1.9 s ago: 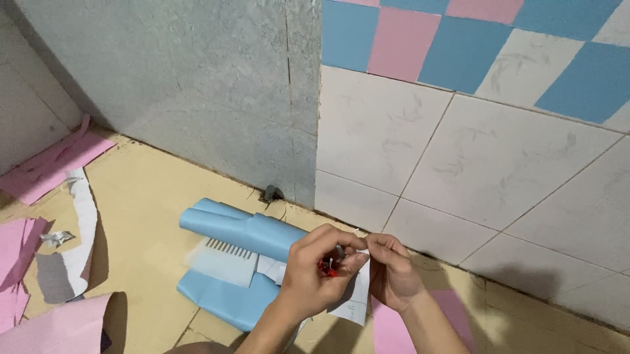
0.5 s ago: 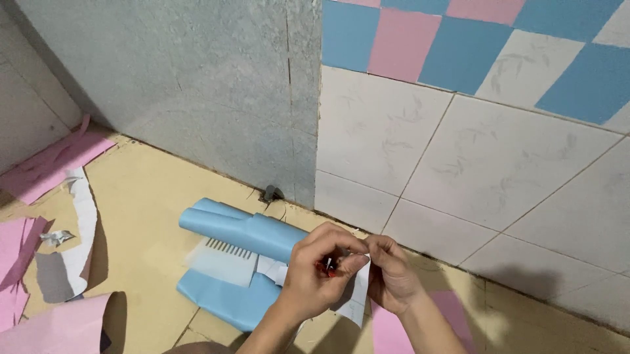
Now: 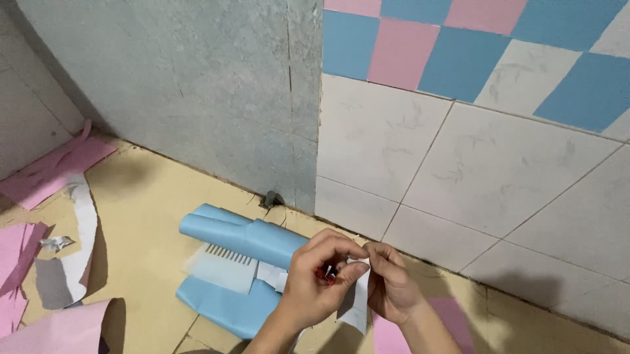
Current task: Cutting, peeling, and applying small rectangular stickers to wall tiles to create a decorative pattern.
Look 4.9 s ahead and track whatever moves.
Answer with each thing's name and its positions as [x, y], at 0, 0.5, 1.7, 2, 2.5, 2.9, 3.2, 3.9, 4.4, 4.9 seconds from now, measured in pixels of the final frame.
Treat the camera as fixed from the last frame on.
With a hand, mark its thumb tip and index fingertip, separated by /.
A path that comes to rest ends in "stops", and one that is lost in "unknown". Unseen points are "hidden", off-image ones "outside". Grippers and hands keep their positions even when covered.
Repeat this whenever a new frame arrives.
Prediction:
small blue square sticker: [358, 297] [358, 299] [358, 301] [358, 302] [359, 302] [359, 303] [361, 303] [353, 293] [351, 285] [352, 250]
small white sticker backing paper: [357, 302] [357, 304] [357, 306] [357, 306] [358, 306] [359, 306] [361, 305] [354, 289] [350, 283] [354, 242]
small red-handled scissors: [326, 275] [326, 274] [325, 276] [325, 277] [324, 278] [323, 280] [325, 283] [329, 285] [336, 281] [330, 263]
left hand: [364, 263]/[364, 258] [362, 264]/[362, 258] [363, 267]/[367, 257] [364, 268]/[366, 258] [366, 270]/[371, 260] [367, 273]/[369, 268] [364, 268]/[370, 272] [331, 268]/[367, 258] [335, 270]/[355, 267] [354, 251]/[353, 247]
right hand: [368, 250]/[372, 266] [373, 251]/[361, 263] [370, 262]/[363, 257] [370, 262]/[363, 257] [372, 269]/[366, 263] [373, 270]/[365, 269] [370, 271]/[366, 265] [363, 269]/[357, 270] [358, 267]/[355, 270] [358, 245]/[356, 249]

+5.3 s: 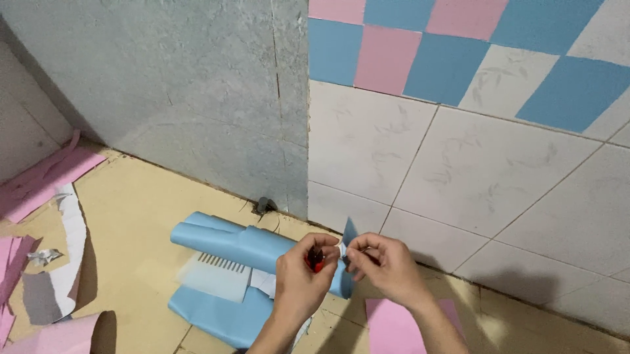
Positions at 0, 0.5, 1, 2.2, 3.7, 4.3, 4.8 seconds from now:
small blue square sticker: [349, 246] [357, 238] [418, 217] [478, 148] [446, 181] [424, 169] outside
small white sticker backing paper: [342, 252] [332, 237] [322, 265] hidden hidden hidden hidden
small red-handled scissors: [316, 260] [294, 247] [294, 261] hidden hidden hidden hidden
left hand: [333, 256]/[337, 247] [310, 251]/[313, 242] [300, 265]/[300, 261] [473, 142]/[473, 139] [443, 148]/[430, 144] [410, 129]/[418, 142] outside
right hand: [348, 252]/[348, 258] [378, 241]/[372, 243] [446, 217]/[432, 212] [489, 156]/[496, 146] [450, 192]/[456, 178] [434, 186]/[443, 165] [593, 36]/outside

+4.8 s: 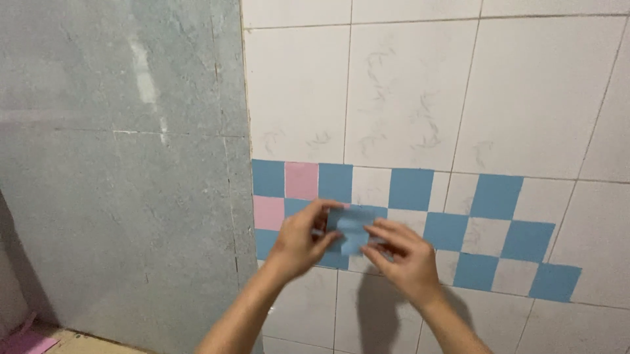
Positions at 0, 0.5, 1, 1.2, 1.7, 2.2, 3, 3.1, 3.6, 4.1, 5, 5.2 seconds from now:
small blue square sticker: [349, 230] [301, 135] stops
left hand: [340, 236]/[344, 210] [293, 147]/[292, 116] [298, 154]/[297, 124] [298, 152]/[295, 126] [296, 151]/[294, 125] [291, 149]/[293, 124] [289, 151]/[290, 125] [290, 150]/[290, 124] [291, 147]/[278, 114] [286, 142]/[277, 121] [311, 166]/[306, 131] [301, 168]/[296, 129]
right hand: [364, 252]/[367, 226] [343, 172]/[336, 158] [316, 150]/[313, 138] [312, 154]/[311, 138] [316, 150]/[313, 129] [322, 152]/[315, 130] [322, 165]/[309, 152] [322, 165]/[310, 153] [313, 164]/[309, 154] [312, 160]/[316, 156] [307, 167]/[304, 128] [310, 165]/[308, 127]

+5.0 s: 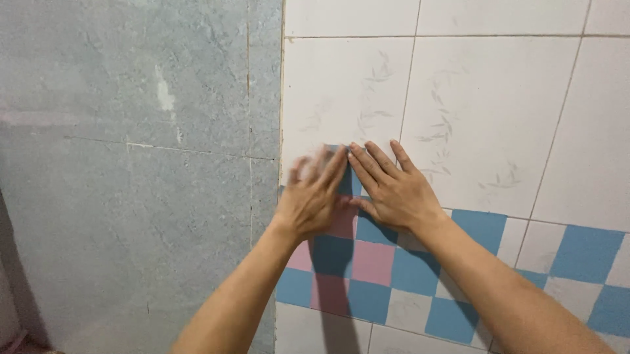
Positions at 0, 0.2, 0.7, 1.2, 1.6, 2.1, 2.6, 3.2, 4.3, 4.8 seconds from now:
small blue square sticker: [346, 171] [346, 171] [346, 171] [346, 171] [346, 171] [346, 171] [343, 169] [342, 171] [406, 165] [447, 180]
left hand: [350, 199]/[347, 157] [339, 201]/[336, 156] [340, 191]/[331, 157] [325, 188]/[330, 159] [326, 181]/[330, 159] [316, 171]/[325, 149] [329, 161]/[322, 146] [321, 151]/[326, 141] [386, 182]/[378, 192] [433, 196]/[429, 198]
right hand: [348, 201]/[348, 155] [353, 199]/[354, 154] [346, 193]/[355, 148] [352, 196]/[354, 154] [352, 192]/[353, 154] [357, 193]/[352, 160] [362, 192]/[359, 158] [358, 159]/[357, 147] [430, 154]/[435, 157] [464, 195]/[467, 148]

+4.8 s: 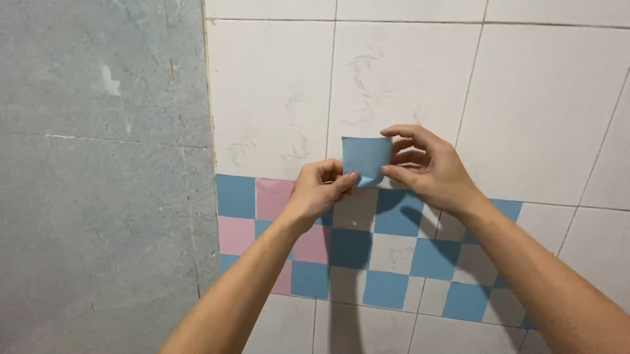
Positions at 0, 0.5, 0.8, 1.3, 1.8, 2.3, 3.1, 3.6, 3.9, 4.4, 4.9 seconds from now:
left hand: [360, 176]/[357, 178] [350, 176]/[352, 170] [344, 179]/[331, 164] [344, 180]/[330, 165] [344, 181]/[331, 165] [343, 181]/[330, 165] [340, 181]/[329, 163] [343, 181]/[329, 162] [340, 183]/[321, 162] [345, 157]/[339, 135] [342, 160]/[349, 150]
right hand: [382, 174]/[384, 129] [383, 172]/[395, 134] [380, 175]/[390, 159] [380, 168]/[379, 161] [379, 171]/[378, 156] [380, 169]/[379, 152] [380, 170]/[377, 149] [375, 175]/[375, 150] [375, 179]/[379, 154] [377, 154]/[375, 131] [374, 162]/[371, 160]

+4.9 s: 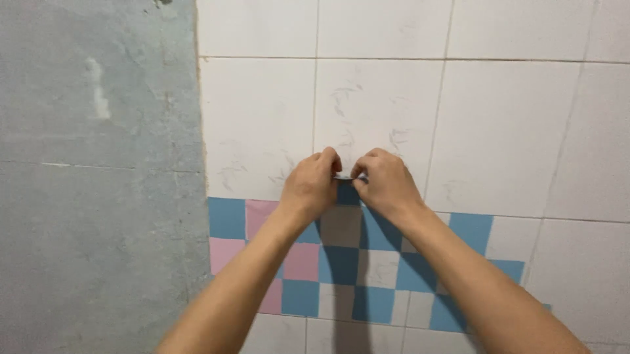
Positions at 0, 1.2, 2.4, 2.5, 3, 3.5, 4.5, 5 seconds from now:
small blue square sticker: [348, 190] [475, 303] [557, 243] [557, 243] [558, 243] [555, 241] [545, 247] [558, 258]
left hand: [329, 179]/[334, 170] [462, 291]/[457, 294] [535, 215]/[542, 215] [535, 213]/[543, 214] [535, 211]/[542, 214] [535, 215]/[541, 208] [516, 276]/[532, 263] [529, 266]/[517, 245]
right hand: [358, 181]/[356, 179] [467, 314]/[468, 310] [560, 268]/[576, 252] [554, 264]/[577, 251] [556, 265]/[578, 248] [550, 265]/[586, 245] [554, 241]/[557, 230] [579, 252]/[571, 245]

